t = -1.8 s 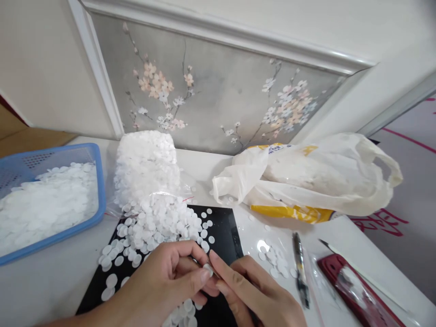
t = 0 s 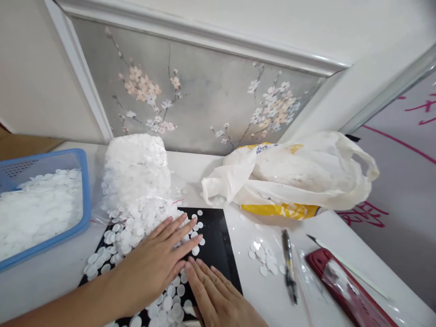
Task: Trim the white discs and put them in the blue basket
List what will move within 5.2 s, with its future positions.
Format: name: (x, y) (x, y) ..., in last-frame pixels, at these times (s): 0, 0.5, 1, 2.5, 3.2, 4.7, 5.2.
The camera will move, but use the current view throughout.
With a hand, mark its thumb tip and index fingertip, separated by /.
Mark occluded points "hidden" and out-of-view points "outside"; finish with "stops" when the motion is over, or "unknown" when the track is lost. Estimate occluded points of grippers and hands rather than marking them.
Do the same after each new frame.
red-handled thread snips: (193, 316) (212, 319) (209, 271) (234, 264) (225, 257) hidden hidden
white plastic disc: hidden hidden hidden (211, 262) (204, 262) (200, 267) (203, 264)
left hand: (184, 258)/(205, 238) outside/(188, 298) outside/(164, 286) (213, 260)/(205, 271) (211, 253)/(206, 264) (211, 262)/(199, 269) (207, 261)/(206, 264)
right hand: (201, 297)/(186, 269) (227, 293)/(199, 271) (224, 269)/(201, 242) (212, 262)/(214, 269) (230, 259)/(214, 231) unknown

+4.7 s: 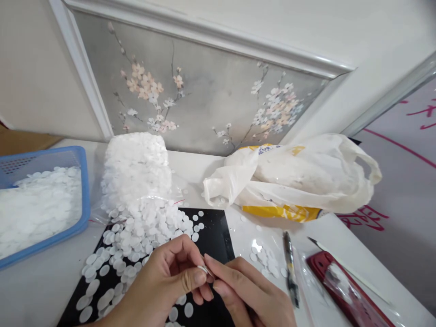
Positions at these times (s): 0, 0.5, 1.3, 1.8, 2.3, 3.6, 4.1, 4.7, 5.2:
red-handled thread snips: hidden hidden hidden (236, 271) (229, 244) (243, 255) stops
left hand: (215, 265)/(202, 272) (211, 263)/(209, 267) outside/(158, 277) (130, 321)/(136, 317) (126, 283)/(142, 248) (131, 326)/(155, 278) (126, 325)/(156, 287) outside (153, 319)/outside

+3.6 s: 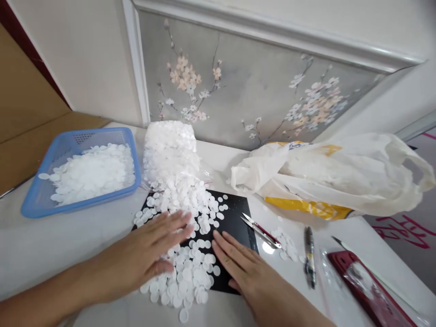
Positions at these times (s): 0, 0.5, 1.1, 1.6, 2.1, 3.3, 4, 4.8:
handful of white discs: hidden hidden hidden hidden (201, 257) (200, 243) (194, 237) hidden
left hand: (172, 258)/(192, 229) (172, 253)/(193, 233) (187, 275)/(186, 280) (191, 254)/(180, 259) (218, 245)/(208, 250) (205, 233)/(199, 244) (203, 229)/(198, 234) unknown
right hand: (240, 266)/(216, 244) (222, 269)/(217, 271) (222, 258)/(222, 263) (213, 247)/(217, 257) (219, 244)/(225, 256) (215, 252)/(222, 255) (210, 252)/(215, 264) (212, 245)/(209, 250)

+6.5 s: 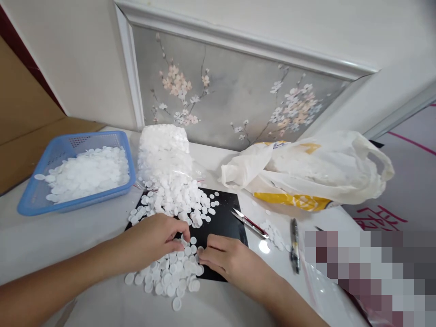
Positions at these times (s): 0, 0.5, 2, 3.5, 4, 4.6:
handful of white discs: hidden hidden (196, 241) (194, 242) (185, 232) (184, 234)
left hand: (185, 245)/(185, 248) (186, 283)/(187, 270) (202, 231)/(196, 237) (203, 227)/(206, 238) (191, 209)/(199, 224) (192, 215)/(199, 224)
right hand: (202, 258)/(202, 266) (193, 282)/(190, 268) (198, 235)/(195, 241) (223, 213)/(223, 237) (206, 259)/(205, 262) (208, 252)/(203, 248)

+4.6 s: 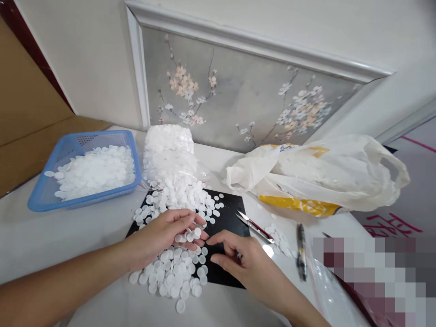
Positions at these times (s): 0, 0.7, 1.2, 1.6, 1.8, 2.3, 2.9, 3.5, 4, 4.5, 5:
handful of white discs: (189, 234) (196, 246) (178, 232) hidden hidden hidden hidden (180, 240) hidden hidden hidden
white plastic disc: hidden hidden hidden hidden hidden hidden (206, 270) (206, 270) (207, 258) (207, 246) (211, 255)
left hand: (198, 215)/(205, 225) (206, 230)/(209, 230) (196, 220)/(200, 229) (200, 240)/(202, 251) (193, 261)/(193, 267) (185, 270)/(192, 267) (197, 250)/(190, 250) (200, 229)/(189, 250) (190, 262)/(198, 275) (207, 235)/(201, 247) (211, 248)/(206, 257)
right hand: (213, 254)/(208, 249) (270, 230)/(274, 243) (217, 268)/(205, 278) (201, 281)/(195, 271) (202, 277)/(195, 268) (209, 283)/(201, 281) (221, 255)/(227, 256) (225, 252)/(227, 251) (225, 231)/(226, 245) (240, 220)/(238, 239) (216, 240)/(221, 261)

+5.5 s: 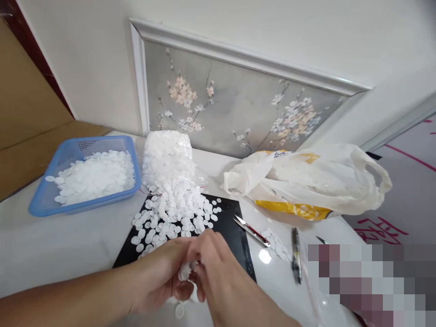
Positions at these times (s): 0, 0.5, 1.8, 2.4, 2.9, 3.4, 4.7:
red-handled thread snips: (253, 232) (246, 227) (212, 245) (212, 248) (212, 246) (212, 247) (245, 232)
handful of white discs: (185, 271) (182, 258) (186, 244) (188, 245) (188, 246) (187, 245) (171, 223)
white plastic disc: (203, 253) (197, 246) (203, 243) (205, 246) (205, 246) (206, 245) hidden
left hand: (204, 257)/(198, 260) (203, 232)/(196, 245) (208, 236)/(205, 250) (212, 241)/(209, 255) (211, 240)/(208, 254) (209, 237)/(207, 251) (184, 213)/(192, 215)
right hand: (201, 272)/(192, 266) (245, 227)/(244, 224) (221, 254)/(209, 233) (221, 258)/(207, 238) (223, 254)/(209, 237) (222, 257)/(208, 236) (236, 231)/(234, 230)

